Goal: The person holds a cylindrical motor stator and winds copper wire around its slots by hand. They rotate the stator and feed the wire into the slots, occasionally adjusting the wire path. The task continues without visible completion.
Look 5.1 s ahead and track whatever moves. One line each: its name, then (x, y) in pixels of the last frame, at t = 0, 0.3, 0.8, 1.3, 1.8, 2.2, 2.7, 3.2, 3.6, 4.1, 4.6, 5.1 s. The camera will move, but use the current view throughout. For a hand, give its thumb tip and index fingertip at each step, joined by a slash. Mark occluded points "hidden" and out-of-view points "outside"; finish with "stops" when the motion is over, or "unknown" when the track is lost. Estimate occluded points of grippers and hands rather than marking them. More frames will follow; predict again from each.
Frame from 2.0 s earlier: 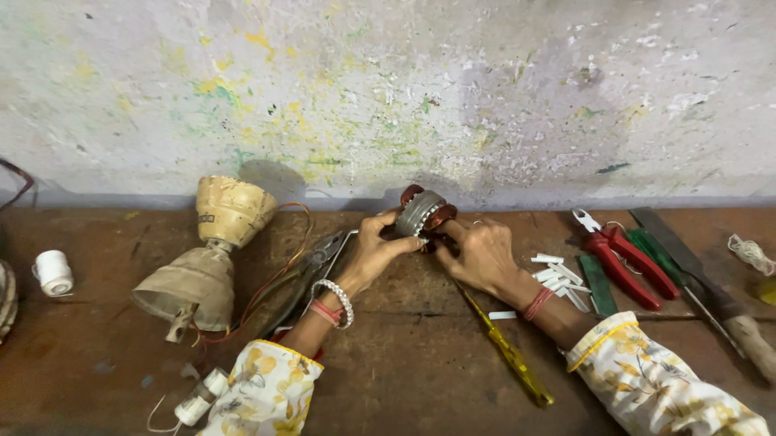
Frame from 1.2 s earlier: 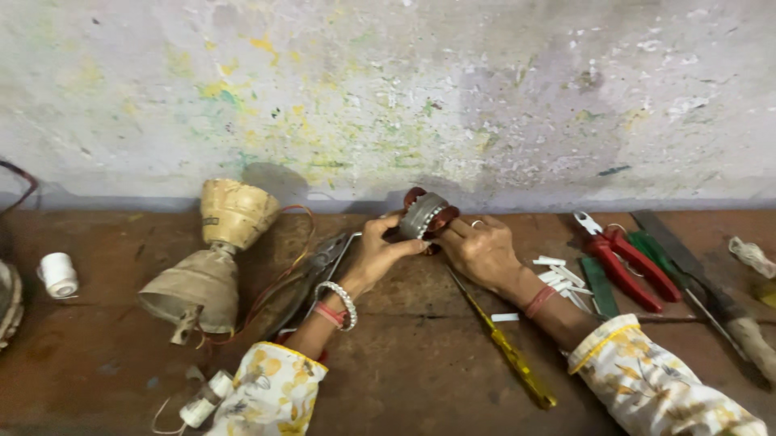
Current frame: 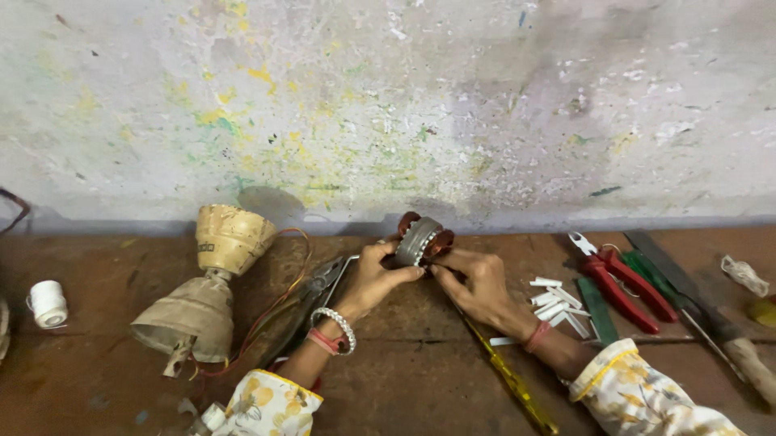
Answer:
copper wire coil: (438, 249) (439, 255) (438, 258) (438, 257) (437, 261) (440, 251) (440, 249) (439, 249) (399, 246) (397, 244) (397, 239) (396, 237)
left hand: (420, 271)/(418, 255) (417, 279)/(414, 264) (416, 276)/(413, 264) (421, 263)/(420, 259) (416, 260)/(417, 251) (395, 264)/(401, 246) (394, 273)/(401, 248) (405, 281)/(405, 266) (411, 279)/(414, 258) (408, 266)/(410, 253) stops
right hand: (440, 268)/(435, 257) (450, 274)/(444, 273) (460, 252)/(462, 255) (470, 265)/(467, 272) (453, 262)/(444, 262) (456, 251)/(451, 243) (453, 246)/(453, 242) (444, 256)/(459, 225) (454, 250)/(461, 216) (444, 253)/(439, 242) (444, 247)/(449, 244) (453, 246)/(441, 238)

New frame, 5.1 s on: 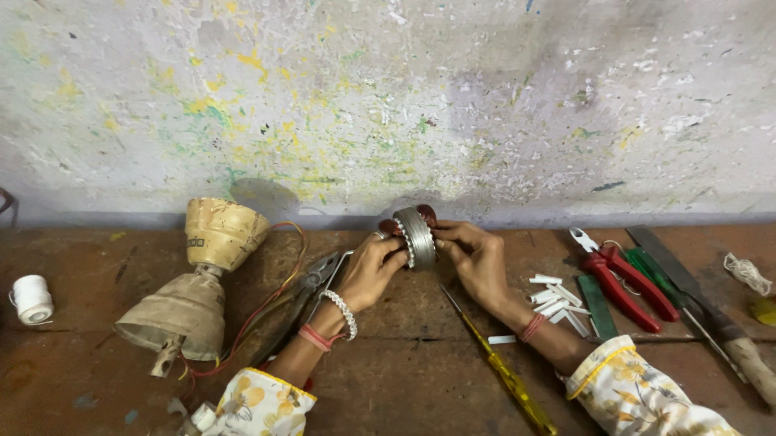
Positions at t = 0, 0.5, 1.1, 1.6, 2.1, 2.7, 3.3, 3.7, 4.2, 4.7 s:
grey cylindrical motor stator: (415, 236) (414, 235) (423, 233) (430, 238) (430, 236) (431, 235) (415, 246) (413, 250) (405, 259) (391, 250)
copper wire coil: (392, 233) (391, 233) (409, 235) (416, 241) (409, 239) (438, 281) (431, 288) (441, 276) (434, 279) (461, 258)
left hand: (406, 257)/(404, 247) (406, 255)/(406, 249) (412, 265)/(410, 255) (417, 279)/(403, 268) (395, 242)/(395, 245) (416, 312)/(411, 299) (412, 266)/(394, 212) (411, 265)/(410, 232) (407, 255)/(402, 246) (386, 235)/(377, 240)
right hand: (450, 243)/(437, 234) (454, 249)/(444, 225) (445, 238)/(453, 212) (458, 234)/(458, 210) (456, 234)/(455, 211) (463, 233)/(456, 211) (446, 244)/(431, 227) (467, 235)/(461, 241) (435, 283)/(437, 285) (498, 215)/(503, 231)

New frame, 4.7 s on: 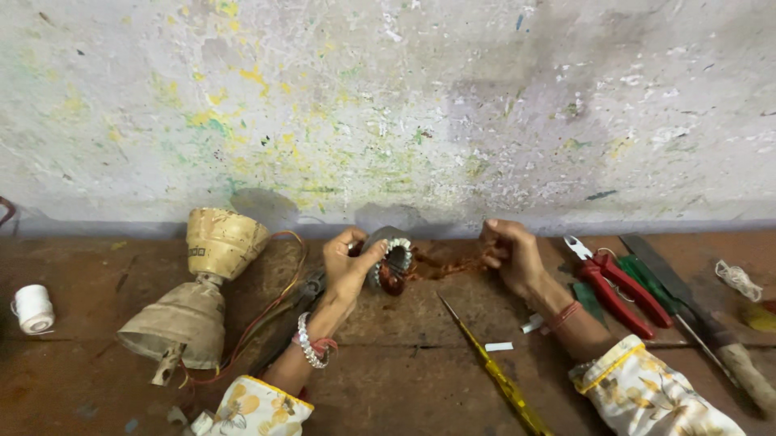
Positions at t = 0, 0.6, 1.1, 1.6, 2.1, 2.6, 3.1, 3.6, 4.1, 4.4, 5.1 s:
grey cylindrical motor stator: (389, 258) (396, 256) stops
copper wire coil: (458, 265) (444, 269) (428, 256) (432, 261) (457, 270) (433, 261) (493, 256) (490, 254) (488, 252) stops
left hand: (384, 243)/(376, 247) (399, 251)/(392, 247) (405, 254)/(397, 251) (407, 254)/(389, 224) (405, 253)/(386, 227) (410, 258)/(386, 225) (413, 259)/(396, 226) (396, 240)/(392, 228) (399, 243)/(398, 232) (403, 245)/(400, 232) (405, 251)/(399, 231)
right hand: (493, 223)/(498, 238) (485, 218)/(485, 206) (417, 270)/(426, 232) (449, 265)/(429, 242) (454, 261)/(455, 267) (434, 266)/(446, 264) (431, 270)/(433, 254) (433, 269)/(433, 253) (432, 269)/(432, 257) stops

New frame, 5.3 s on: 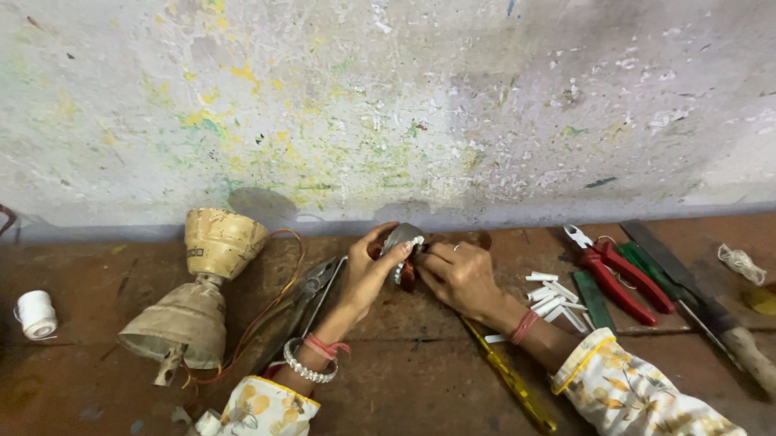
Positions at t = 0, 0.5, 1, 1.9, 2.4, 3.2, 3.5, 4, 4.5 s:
grey cylindrical motor stator: (401, 251) (403, 250) (404, 249) (403, 249) (398, 249) (382, 251) stops
copper wire coil: (481, 241) (488, 243) (488, 244) (482, 238) (444, 254) (459, 233) (445, 252) (425, 279) (429, 277)
left hand: (405, 247)/(400, 225) (408, 249)/(396, 229) (408, 247)/(399, 228) (406, 252)/(396, 233) (396, 243)/(394, 240) (376, 233)/(368, 249) (388, 240)/(386, 245) (391, 242)/(387, 248) (375, 232)/(372, 249)
right hand: (423, 270)/(422, 260) (422, 266)/(424, 254) (426, 267)/(422, 254) (434, 273)/(419, 262) (462, 261)/(465, 266) (519, 194)/(511, 212) (478, 219)/(482, 233) (439, 274)/(410, 252) (417, 299)/(414, 259)

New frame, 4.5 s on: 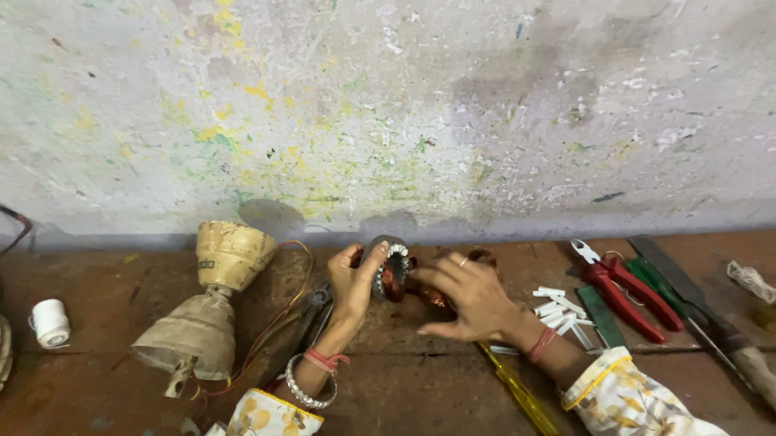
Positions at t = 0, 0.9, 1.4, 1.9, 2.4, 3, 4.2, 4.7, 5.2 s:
copper wire coil: (436, 291) (461, 251) (505, 260) (513, 266) stops
left hand: (383, 245)/(379, 262) (393, 251)/(392, 259) (405, 259)/(400, 263) (404, 259)/(399, 265) (404, 261)/(390, 248) (406, 263)/(398, 238) (410, 262)/(392, 245) stops
right hand: (424, 313)/(421, 273) (484, 235)/(483, 206) (431, 282)/(437, 247) (439, 276)/(446, 278) (438, 277)/(437, 262) (440, 280)/(437, 265) (443, 282)/(440, 282) (437, 273)/(439, 271) (435, 285)/(440, 274)

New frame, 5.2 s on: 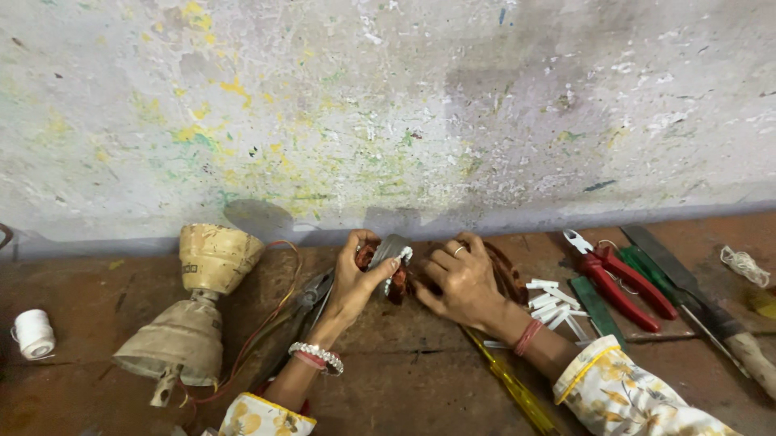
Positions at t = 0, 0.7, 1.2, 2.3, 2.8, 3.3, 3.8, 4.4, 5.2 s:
copper wire coil: (501, 263) (510, 258) (512, 258) (509, 248) (491, 249) (487, 250) (486, 233) (485, 230) (488, 237)
left hand: (396, 261)/(381, 241) (397, 262)/(380, 242) (396, 263)/(387, 242) (396, 263)/(381, 238) (397, 264)/(380, 238) (411, 279)/(378, 233) (396, 286)/(392, 240) (398, 271)/(371, 230) (405, 291)/(384, 225)
right hand: (423, 282)/(428, 270) (430, 267)/(427, 263) (437, 266)/(451, 270) (420, 270)/(423, 257) (422, 320)/(416, 301) (434, 304)/(426, 304) (425, 277)/(415, 264) (411, 295)/(425, 279) (412, 291)/(427, 292)

